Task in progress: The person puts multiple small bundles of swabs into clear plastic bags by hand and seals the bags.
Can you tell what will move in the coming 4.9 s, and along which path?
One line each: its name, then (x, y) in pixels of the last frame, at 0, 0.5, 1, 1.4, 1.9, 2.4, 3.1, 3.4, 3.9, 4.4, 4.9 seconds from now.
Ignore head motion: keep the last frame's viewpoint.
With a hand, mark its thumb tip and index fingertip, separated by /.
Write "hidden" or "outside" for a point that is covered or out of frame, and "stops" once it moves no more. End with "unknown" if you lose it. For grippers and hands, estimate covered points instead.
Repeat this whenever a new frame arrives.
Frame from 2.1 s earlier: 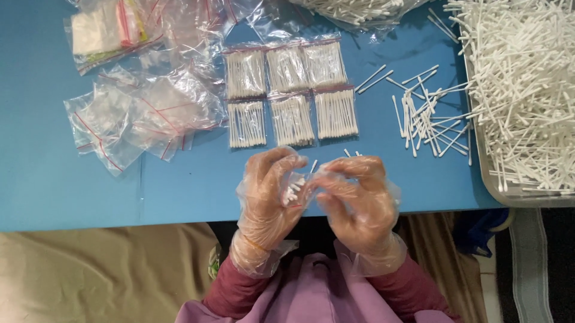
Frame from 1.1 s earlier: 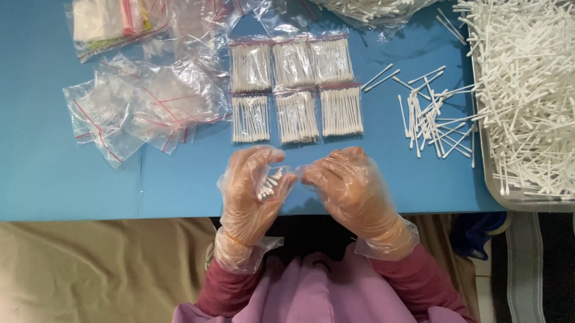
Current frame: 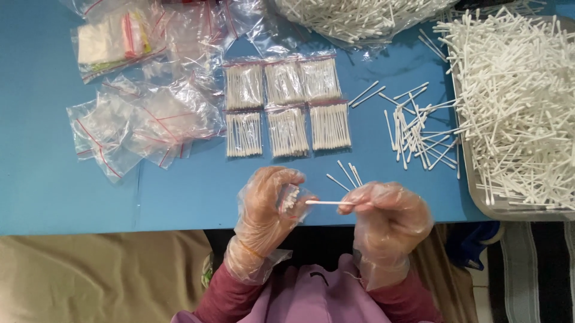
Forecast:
small clear zip bag of swabs: (289, 198) (291, 200) (288, 198) (308, 203) (311, 208) (294, 200) (300, 205) (322, 215) (303, 209) (302, 207) (317, 216)
white cotton swab: (339, 183) (339, 183) (339, 172) (372, 202) hidden hidden hidden hidden hidden hidden hidden
white cotton swab: (358, 176) (358, 176) (358, 176) (358, 176) (358, 176) (358, 176) (389, 165) (386, 228) hidden hidden hidden
white cotton swab: (354, 175) (354, 175) (354, 175) (354, 175) (354, 175) (354, 175) (354, 175) (354, 175) (354, 175) (364, 164) (331, 219)
left hand: (316, 193)/(300, 179) (321, 198)/(299, 181) (319, 198)/(296, 181) (341, 217)/(314, 185) (335, 208)/(321, 194) (325, 205)/(295, 181) (332, 213)/(302, 184) (348, 230)/(327, 198) (334, 217)/(306, 193) (331, 214)/(304, 189) (341, 224)/(327, 198)
right hand: (357, 203)/(367, 205) (345, 171)/(349, 176) (340, 170)/(342, 175) (377, 199)/(397, 193) (326, 221)/(325, 215) (370, 175)/(376, 175) (386, 168)/(388, 162) (389, 223)/(406, 216) (379, 176)/(379, 174) (371, 164)/(372, 170) (343, 225)/(351, 223)

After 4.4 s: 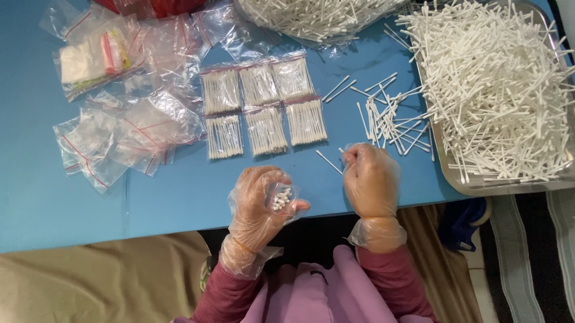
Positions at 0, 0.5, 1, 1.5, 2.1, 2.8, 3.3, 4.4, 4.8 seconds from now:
small clear zip bag of swabs: (282, 198) (297, 205) (292, 206) (279, 198) (291, 203) (296, 205) (295, 207) (311, 180) (306, 174)
white cotton swab: (343, 154) (307, 205) hidden hidden hidden hidden hidden hidden hidden
white cotton swab: (331, 163) (331, 163) (331, 163) (325, 160) (348, 196) hidden hidden hidden hidden
left hand: (310, 202)/(282, 180) (320, 210)/(306, 188) (314, 208)/(301, 186) (310, 200)/(280, 179) (321, 208)/(299, 190) (319, 203)/(305, 192) (321, 231)/(300, 189) (313, 190)/(309, 196) (309, 182)/(293, 199)
right hand: (350, 154)/(351, 159) (319, 209)/(325, 206) (298, 199)/(299, 202) (327, 163)/(333, 159) (343, 197)/(361, 188) (304, 201)/(305, 205) (299, 216)/(300, 212) (314, 186)/(318, 188) (309, 181)/(316, 190)

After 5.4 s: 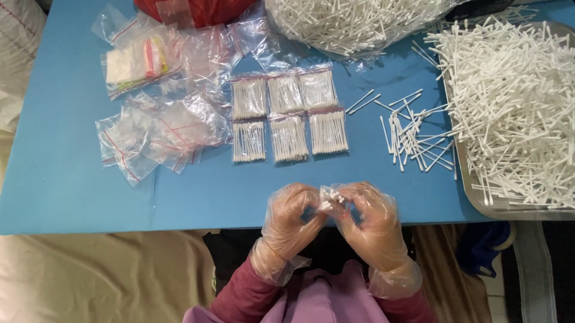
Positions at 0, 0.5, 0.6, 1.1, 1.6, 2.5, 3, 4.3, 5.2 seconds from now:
small clear zip bag of swabs: (331, 200) (340, 197) (334, 198) (336, 200) (335, 206) (333, 212) (338, 210) (335, 221) (339, 216)
left hand: (328, 200)/(317, 211) (333, 207)/(327, 215) (332, 207)/(330, 193) (332, 203)/(335, 203) (339, 215)/(347, 209) (343, 227)/(332, 220) (335, 212)/(325, 228) (336, 215)/(346, 215) (338, 207)/(339, 211)
right hand: (328, 202)/(331, 197) (341, 206)/(346, 205) (341, 205)/(347, 212) (340, 204)/(338, 203) (359, 201)/(363, 200) (356, 201)/(364, 200) (354, 206)/(359, 200) (341, 214)/(334, 207) (344, 211)/(344, 214)

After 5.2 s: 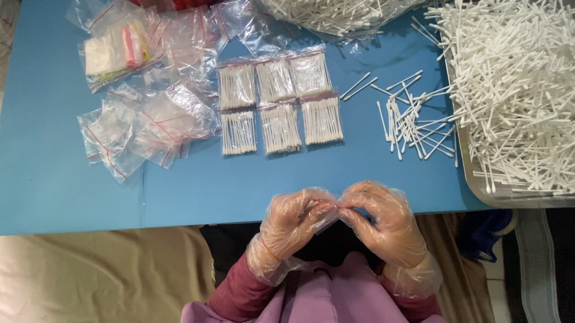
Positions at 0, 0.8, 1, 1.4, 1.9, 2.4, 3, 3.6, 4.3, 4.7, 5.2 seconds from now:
small clear zip bag of swabs: (334, 211) (339, 196) (335, 191) (332, 193) (329, 198) (329, 204) (332, 200) (330, 200) (336, 189) (336, 185) (330, 190)
left hand: (333, 201)/(334, 205) (319, 193)/(326, 194) (317, 189)/(323, 189) (313, 188)/(316, 191) (316, 193)/(319, 194) (330, 203)/(327, 200) (321, 196)/(323, 197) (331, 201)/(332, 198) (332, 190)/(331, 186) (347, 188)/(345, 184) (315, 186)/(339, 192)
right hand: (340, 205)/(340, 209) (362, 190)/(361, 201) (356, 188)/(358, 189) (351, 191)/(351, 195) (343, 197)/(346, 201) (333, 200)/(337, 201) (343, 193)/(347, 195) (336, 196)/(336, 202) (342, 186)/(341, 189) (352, 193)/(353, 183) (338, 198)/(327, 180)

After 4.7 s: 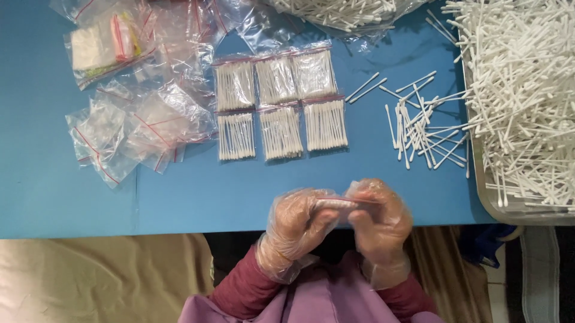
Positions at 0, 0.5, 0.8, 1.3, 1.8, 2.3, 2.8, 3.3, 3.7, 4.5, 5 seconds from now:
small clear zip bag of swabs: (337, 204) (330, 202) (335, 205) (332, 207) (321, 220) (282, 199) (219, 143) (235, 134) stops
handful of cotton swabs: hidden hidden hidden hidden hidden hidden hidden hidden hidden (508, 178) (503, 166)
left hand: (348, 207)/(346, 201) (314, 193)/(339, 204) (324, 208)/(335, 194) (338, 204)/(338, 207) (334, 197)/(325, 209) (275, 193)/(275, 194) (222, 162)/(209, 146) (220, 153)/(213, 138) (225, 153)/(222, 151) (510, 197)/(505, 179) (480, 181)/(484, 160)
right hand: (353, 209)/(355, 198) (339, 212)/(327, 190) (350, 206)/(333, 199) (352, 191)/(344, 201) (343, 196)/(337, 208) (295, 212)/(305, 184) (246, 149)/(252, 101) (254, 134)/(255, 132) (341, 131)/(337, 128) (500, 183)/(538, 165) (485, 178)/(508, 146)

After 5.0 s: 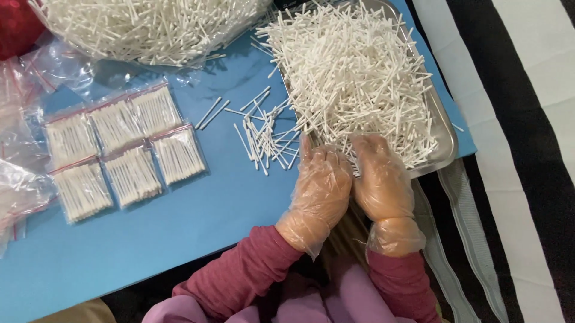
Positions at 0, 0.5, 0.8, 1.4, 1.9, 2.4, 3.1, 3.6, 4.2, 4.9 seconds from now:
handful of cotton swabs: (353, 157) (369, 160) (376, 157) (368, 149) (377, 146) (373, 148) (354, 133) (252, 131) (256, 141) (254, 147)
left hand: (339, 174)/(337, 157) (362, 171)/(351, 150) (355, 169)/(359, 144) (359, 163)/(359, 154) (370, 158)/(367, 160) (365, 156)/(364, 154) (349, 148)/(353, 143) (270, 159)/(264, 158) (262, 171)/(254, 157) (231, 181)/(237, 179)
right hand: (345, 171)/(352, 141) (374, 169)/(374, 150) (375, 172)/(389, 134) (361, 163)/(368, 135) (379, 152)/(380, 130) (378, 158)/(377, 133) (363, 153)/(358, 120) (274, 152)/(256, 132) (272, 166)/(259, 127) (283, 158)/(272, 152)

